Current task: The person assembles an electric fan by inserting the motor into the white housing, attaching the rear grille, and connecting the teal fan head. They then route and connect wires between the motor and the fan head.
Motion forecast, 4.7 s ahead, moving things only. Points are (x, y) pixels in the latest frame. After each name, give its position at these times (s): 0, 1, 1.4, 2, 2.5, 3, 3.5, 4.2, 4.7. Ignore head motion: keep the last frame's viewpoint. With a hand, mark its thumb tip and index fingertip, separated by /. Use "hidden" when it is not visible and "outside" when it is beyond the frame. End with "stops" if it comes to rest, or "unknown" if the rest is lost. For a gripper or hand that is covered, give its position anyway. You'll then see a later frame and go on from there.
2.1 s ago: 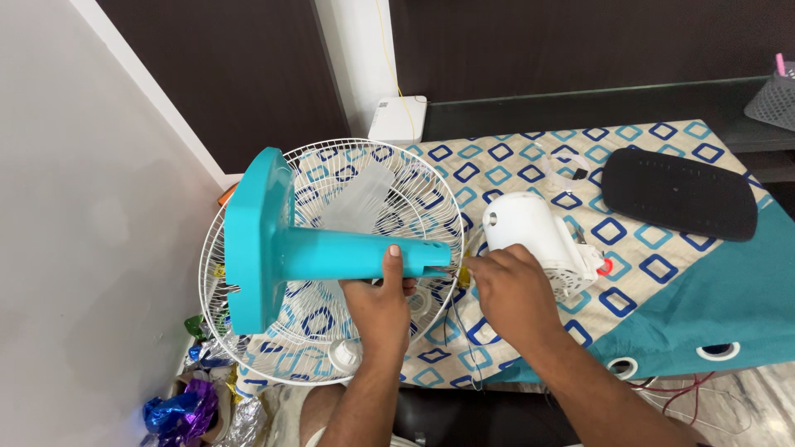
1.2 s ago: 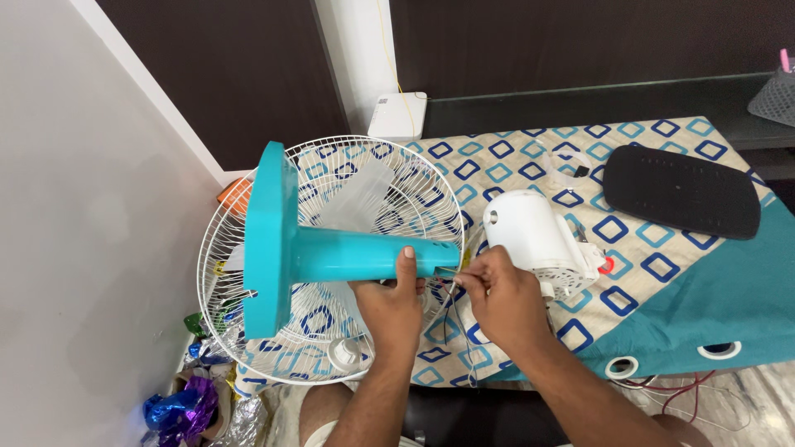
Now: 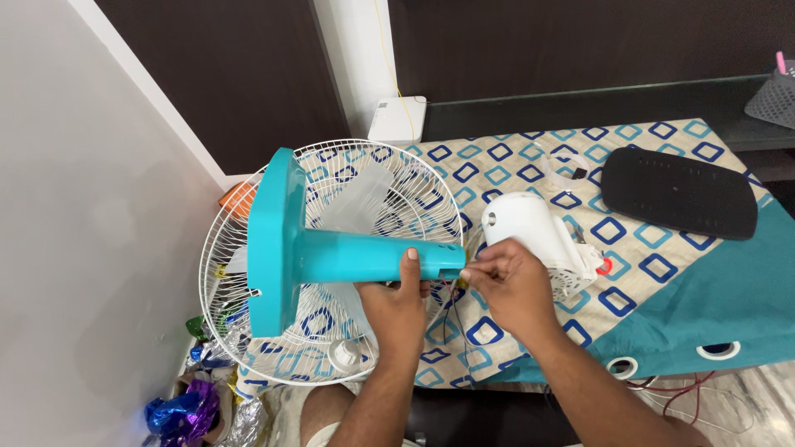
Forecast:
thin motor wires: (456, 284) (450, 292) (452, 292) (453, 298) (452, 300) (456, 285) stops
right hand: (466, 272)/(478, 259) (456, 295)/(455, 289) (452, 292)/(455, 289) (480, 323)/(471, 313) (469, 347)/(462, 339) (476, 281)/(477, 273) (479, 280)/(479, 272) (465, 279)/(461, 271) (464, 275)/(462, 270)

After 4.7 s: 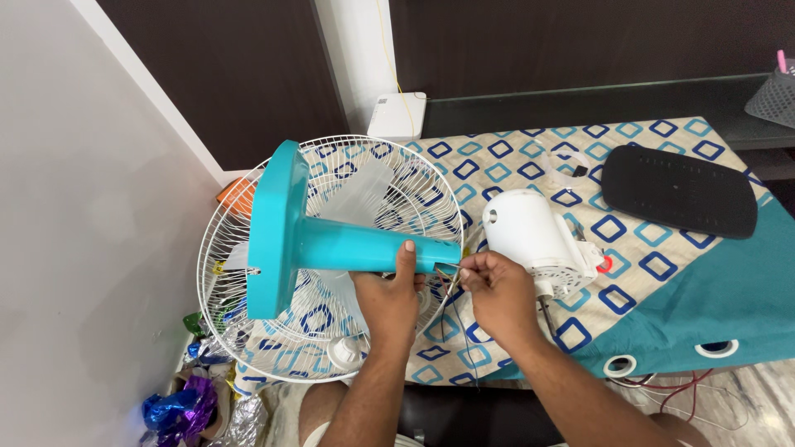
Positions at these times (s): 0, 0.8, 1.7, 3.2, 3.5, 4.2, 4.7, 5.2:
left hand: (408, 242)/(386, 247) (414, 248)/(373, 248) (425, 254)/(385, 252) (405, 243)/(379, 249) stops
right hand: (463, 272)/(461, 267) (461, 275)/(484, 263) (455, 280)/(467, 277) (481, 277)/(486, 277) (487, 282)/(486, 280) (465, 273)/(466, 268) (463, 268)/(481, 258) (476, 295)/(478, 289)

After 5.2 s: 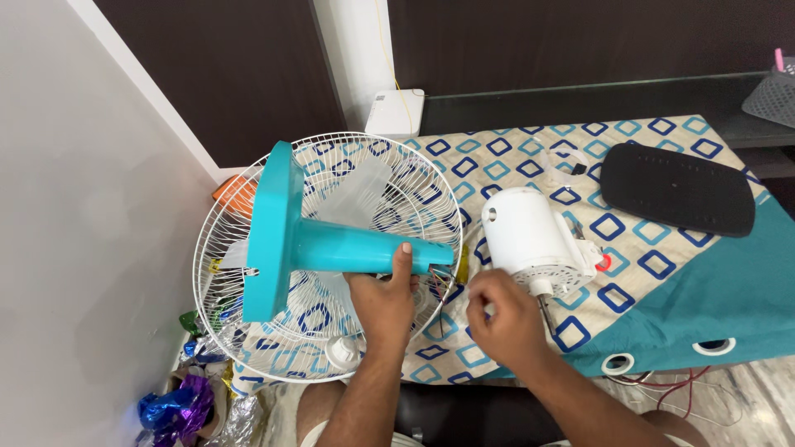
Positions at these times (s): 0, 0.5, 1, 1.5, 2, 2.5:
right hand: (475, 296)/(476, 290) (458, 333)/(452, 327) (465, 287)/(466, 280) (463, 279)/(457, 271) (454, 274)/(473, 269) (469, 274)/(458, 267)

